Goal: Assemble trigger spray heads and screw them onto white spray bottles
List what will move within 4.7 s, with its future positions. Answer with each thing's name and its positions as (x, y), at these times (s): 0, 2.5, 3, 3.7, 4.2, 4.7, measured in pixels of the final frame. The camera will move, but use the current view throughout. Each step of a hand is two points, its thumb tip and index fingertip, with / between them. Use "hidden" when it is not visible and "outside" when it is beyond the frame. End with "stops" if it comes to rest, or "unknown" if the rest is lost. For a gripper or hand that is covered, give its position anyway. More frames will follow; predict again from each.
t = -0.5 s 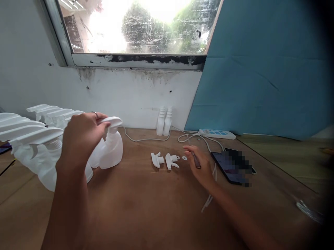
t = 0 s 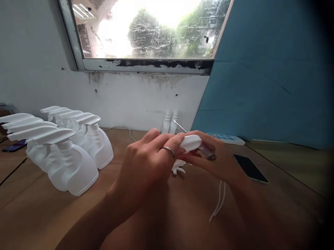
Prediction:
small screwdriver: (198, 144) hidden hidden (227, 160) (253, 181) (230, 188)
white spray bottle body: hidden (143, 143) (143, 135) (144, 126) (158, 122) (162, 122)
white trigger spray head: (190, 144) hidden hidden (225, 149) (217, 158) (209, 163)
thin plastic dip tube: hidden hidden hidden (243, 213) (238, 218) (237, 228)
left hand: (177, 147)/(184, 133) (139, 140)/(143, 141) unknown

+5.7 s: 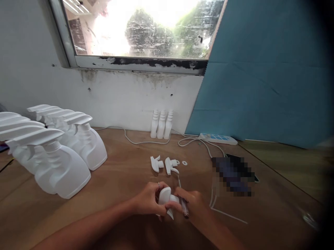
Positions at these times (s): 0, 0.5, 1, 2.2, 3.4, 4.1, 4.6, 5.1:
small screwdriver: (183, 200) (183, 199) (181, 207) (199, 190) (159, 150) (171, 164) (175, 188) (176, 193)
white trigger spray head: (167, 199) (162, 196) (163, 201) (150, 186) (149, 186) (148, 184) (142, 181) (147, 184)
thin plastic dip tube: (223, 214) (218, 204) (206, 198) (191, 186) stops
white trigger spray head: (157, 164) (157, 164) (157, 164) (157, 164) (154, 153) (155, 164) stops
left hand: (169, 217)/(169, 200) (167, 205)/(163, 192) (172, 206)/(165, 199) (151, 170)/(154, 179) (151, 171)/(154, 179) (149, 168)/(152, 177) (147, 168)/(145, 170) (154, 175)/(150, 176)
right hand: (168, 203)/(176, 205) (173, 202)/(175, 200) (171, 212)/(174, 213) (189, 184)/(184, 181) (154, 152)/(155, 148) (167, 167)/(165, 163) (168, 181)/(162, 183) (170, 191)/(168, 195)

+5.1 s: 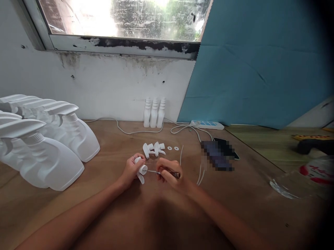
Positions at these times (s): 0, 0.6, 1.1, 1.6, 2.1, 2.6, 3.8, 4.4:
small screwdriver: (167, 173) (165, 175) (155, 186) (165, 174) (189, 157) (192, 158) (225, 171) (193, 170)
white trigger spray head: (141, 168) (139, 169) (137, 164) (138, 161) (134, 147) (139, 149) stops
thin plastic dip tube: (181, 158) (181, 158) (181, 158) (181, 158) (181, 158) (181, 158) (194, 173) (193, 174)
white spray bottle body: (59, 165) (59, 165) (59, 165) (59, 165) (59, 165) (59, 165) (57, 163) (128, 178)
white trigger spray head: (25, 129) (25, 129) (25, 129) (25, 129) (25, 129) (25, 129) (25, 129) (185, 193)
left hand: (147, 159)/(143, 161) (145, 158)/(142, 159) (139, 152)/(140, 158) (133, 148)/(138, 153) (136, 146)/(131, 143) (141, 145)/(138, 146) (67, 170)/(45, 167) (118, 181)/(126, 182)
right hand: (162, 172)/(160, 175) (160, 172)/(154, 180) (149, 181)/(139, 174) (161, 170)/(150, 166) (181, 154)/(175, 155) (184, 154)/(179, 155) (210, 164)/(205, 167) (181, 167)/(170, 178)

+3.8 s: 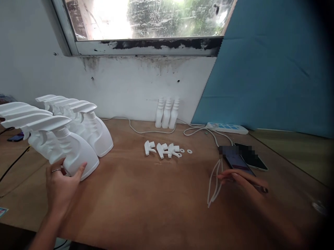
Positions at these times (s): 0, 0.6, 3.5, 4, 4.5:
small screwdriver: (250, 183) (211, 176) hidden hidden hidden
white spray bottle body: (78, 156) (141, 176) (152, 113) stops
white trigger spray head: (53, 125) (199, 200) (173, 198) (170, 202) (159, 178)
thin plastic dip tube: hidden hidden (205, 219) (193, 239) (197, 217)
left hand: (86, 163)/(68, 158) (131, 178)/(139, 180) (178, 189)/(171, 186) (180, 206)/(172, 190) (165, 173)/(159, 166)
right hand: (231, 173)/(224, 175) (197, 172)/(183, 183) unknown

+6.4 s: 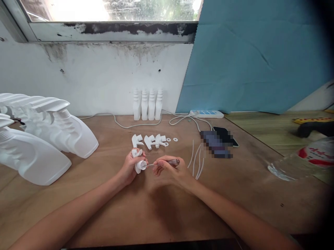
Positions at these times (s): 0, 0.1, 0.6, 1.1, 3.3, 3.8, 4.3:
small screwdriver: (166, 162) (166, 162) (159, 180) (175, 158) (187, 148) (191, 151) (192, 157)
white trigger spray head: (139, 162) (139, 162) (138, 162) (134, 155) (127, 142) stops
white spray bottle body: (42, 159) (42, 159) (42, 159) (42, 159) (42, 159) (38, 157) (74, 166)
white trigger spray head: (6, 124) (6, 124) (6, 124) (6, 124) (6, 124) outside (69, 138)
left hand: (147, 157)/(141, 153) (146, 157)/(141, 153) (145, 155)/(141, 153) (137, 146)/(137, 149) unknown
right hand: (160, 161)/(155, 166) (160, 160)/(155, 164) (154, 181)/(143, 177) (168, 156)/(159, 154) (187, 135)/(182, 146) (189, 138)/(184, 149) (185, 141)/(182, 155)

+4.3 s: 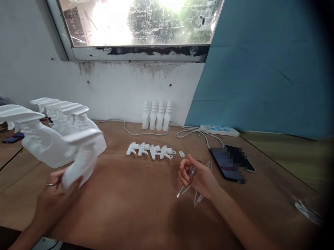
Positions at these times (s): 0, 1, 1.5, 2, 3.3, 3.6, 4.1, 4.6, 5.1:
small screwdriver: (193, 172) (193, 175) (217, 178) (239, 158) (193, 176) (180, 184) (183, 182) (244, 164) (216, 166)
white spray bottle body: (82, 163) (135, 179) (116, 176) (131, 115) (137, 114) stops
white trigger spray head: (83, 138) (182, 184) (203, 161) (219, 154) (167, 172) (152, 176) (145, 176) (137, 171) (139, 165)
thin plastic dip tube: hidden hidden (174, 156) (214, 116) (208, 151) (203, 169) (197, 173) (258, 162) (199, 156)
left hand: (79, 177)/(69, 170) (127, 187)/(135, 172) (116, 161)/(121, 166) (132, 120)/(128, 118) (157, 173)/(160, 177) (156, 174)/(158, 174) (156, 175)/(152, 175) (147, 167)/(145, 173) (143, 162)/(144, 165)
right hand: (187, 155)/(183, 169) (171, 184)/(173, 181) (198, 164)/(197, 154) (218, 146)/(222, 140) (172, 170)/(178, 177) (165, 178)/(164, 184) (168, 178)/(163, 179) (223, 150)/(219, 149) (219, 165)/(203, 158)

